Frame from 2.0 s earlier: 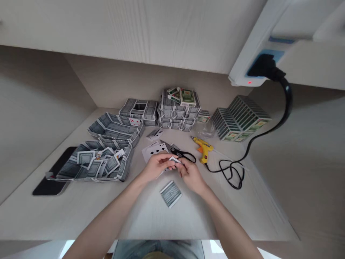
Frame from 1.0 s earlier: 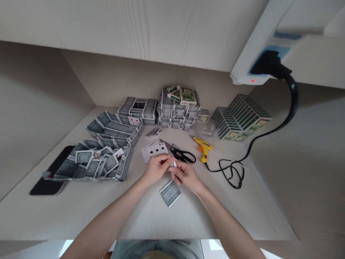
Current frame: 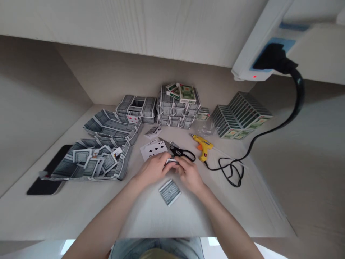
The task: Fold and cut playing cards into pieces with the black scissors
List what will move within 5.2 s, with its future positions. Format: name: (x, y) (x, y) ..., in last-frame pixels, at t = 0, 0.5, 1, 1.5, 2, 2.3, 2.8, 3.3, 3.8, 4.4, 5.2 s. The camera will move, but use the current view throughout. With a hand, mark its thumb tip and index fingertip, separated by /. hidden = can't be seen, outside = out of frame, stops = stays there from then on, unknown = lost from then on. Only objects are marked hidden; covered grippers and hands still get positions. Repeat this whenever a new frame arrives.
black scissors: (181, 152) (181, 152) (181, 152) (181, 152) (181, 152) (181, 152) (181, 152) (181, 152) (179, 156) (181, 152) (173, 164)
small piece of spades playing card: (172, 161) (172, 163) (174, 166) (175, 168) (173, 170) (172, 170) (170, 164) (173, 158) (164, 148) (156, 143) (151, 140)
left hand: (173, 164)/(171, 161) (173, 167)/(169, 171) (174, 167)/(168, 172) (174, 165)/(164, 174) (175, 168)/(163, 175) (172, 165)/(167, 174) (170, 156)/(163, 162) (169, 154)/(170, 159) (159, 146)/(159, 150) (155, 144)/(151, 146) (151, 142)/(148, 143)
right hand: (179, 166)/(171, 160) (180, 168)/(170, 161) (180, 169)/(169, 163) (172, 171)/(171, 172) (170, 175)/(173, 181) (173, 174)/(173, 181) (174, 162)/(166, 166) (180, 157)/(172, 162) (183, 160)/(183, 155) (185, 156)/(188, 156) (181, 169)/(172, 165)

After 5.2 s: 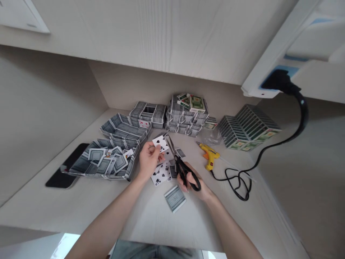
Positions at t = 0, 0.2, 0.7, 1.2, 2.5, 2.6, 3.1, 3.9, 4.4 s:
black scissors: (182, 168) (181, 169) (177, 173) (176, 173) (173, 176) (173, 175) (175, 172) stops
left hand: (161, 146)/(157, 147) (160, 147)/(159, 150) (158, 148)/(160, 150) (158, 149)/(160, 149) (157, 152)/(159, 155) (159, 151)/(159, 156) (164, 149)/(165, 159) stops
right hand: (189, 174)/(179, 170) (186, 175)/(178, 171) (185, 178)/(171, 173) (183, 179)/(170, 172) (178, 181)/(167, 175) (179, 180)/(168, 174) (180, 178)/(169, 171) (183, 178)/(170, 173) (182, 178)/(170, 174)

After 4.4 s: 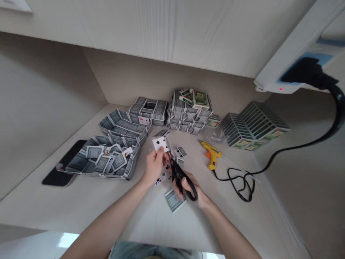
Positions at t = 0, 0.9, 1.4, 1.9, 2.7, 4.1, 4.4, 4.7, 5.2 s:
right hand: (183, 179)/(171, 174) (180, 180)/(170, 173) (180, 179)/(171, 175) (179, 179)/(171, 173) (179, 179)/(171, 173) (177, 178)/(171, 174) stops

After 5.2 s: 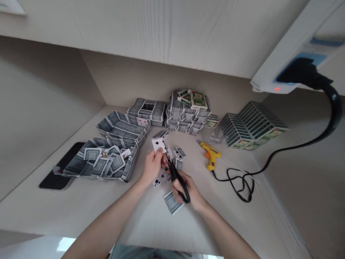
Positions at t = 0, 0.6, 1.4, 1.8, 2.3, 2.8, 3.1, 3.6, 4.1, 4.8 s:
black scissors: (174, 173) (176, 173) (175, 172) (175, 172) (175, 172) (175, 172) (175, 171) (179, 173) (176, 180) (175, 179)
right hand: (174, 182)/(171, 178) (177, 181)/(170, 175) (174, 180)/(172, 179) (174, 180)/(172, 179) (174, 180)/(169, 174) (174, 179)/(169, 174) (174, 179)/(170, 174) (178, 182)/(174, 178) (176, 189)/(170, 184) (177, 187)/(168, 182)

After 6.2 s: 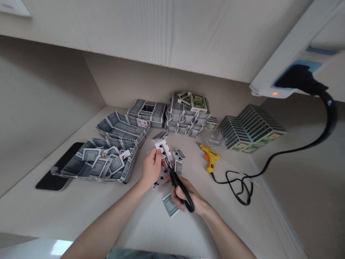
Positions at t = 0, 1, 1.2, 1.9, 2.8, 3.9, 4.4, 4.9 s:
right hand: (177, 188)/(166, 181) (173, 187)/(168, 183) (173, 187)/(169, 183) (173, 186)/(168, 182) (173, 190)/(169, 185) (173, 189)/(169, 186) (172, 189)/(168, 187) (170, 186)/(166, 185)

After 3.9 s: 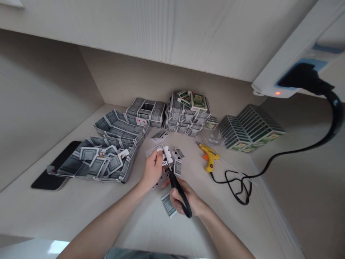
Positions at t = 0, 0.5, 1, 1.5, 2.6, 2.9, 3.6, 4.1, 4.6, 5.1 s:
black scissors: (175, 183) (174, 183) (174, 182) (193, 161) (189, 161) (189, 162) (188, 159) (187, 161) (193, 158) (195, 158)
small piece of spades playing card: (162, 154) (162, 154) (161, 153) (159, 147) hidden hidden hidden hidden hidden hidden
left hand: (163, 151)/(164, 161) (163, 151)/(164, 161) (163, 151)/(163, 161) (164, 151)/(162, 153) (168, 159)/(170, 156) (170, 161)/(171, 160) (167, 149)/(169, 149) (151, 102)/(149, 101) (169, 154)/(168, 144) (165, 159)/(165, 147)
right hand: (172, 189)/(168, 186) (171, 189)/(167, 186) (169, 186)/(165, 185) (186, 167)/(192, 157) (186, 167)/(189, 159) (185, 168)/(189, 159) (186, 167)/(189, 158) (186, 166)/(188, 157) (191, 166)/(195, 155) (192, 166)/(198, 155)

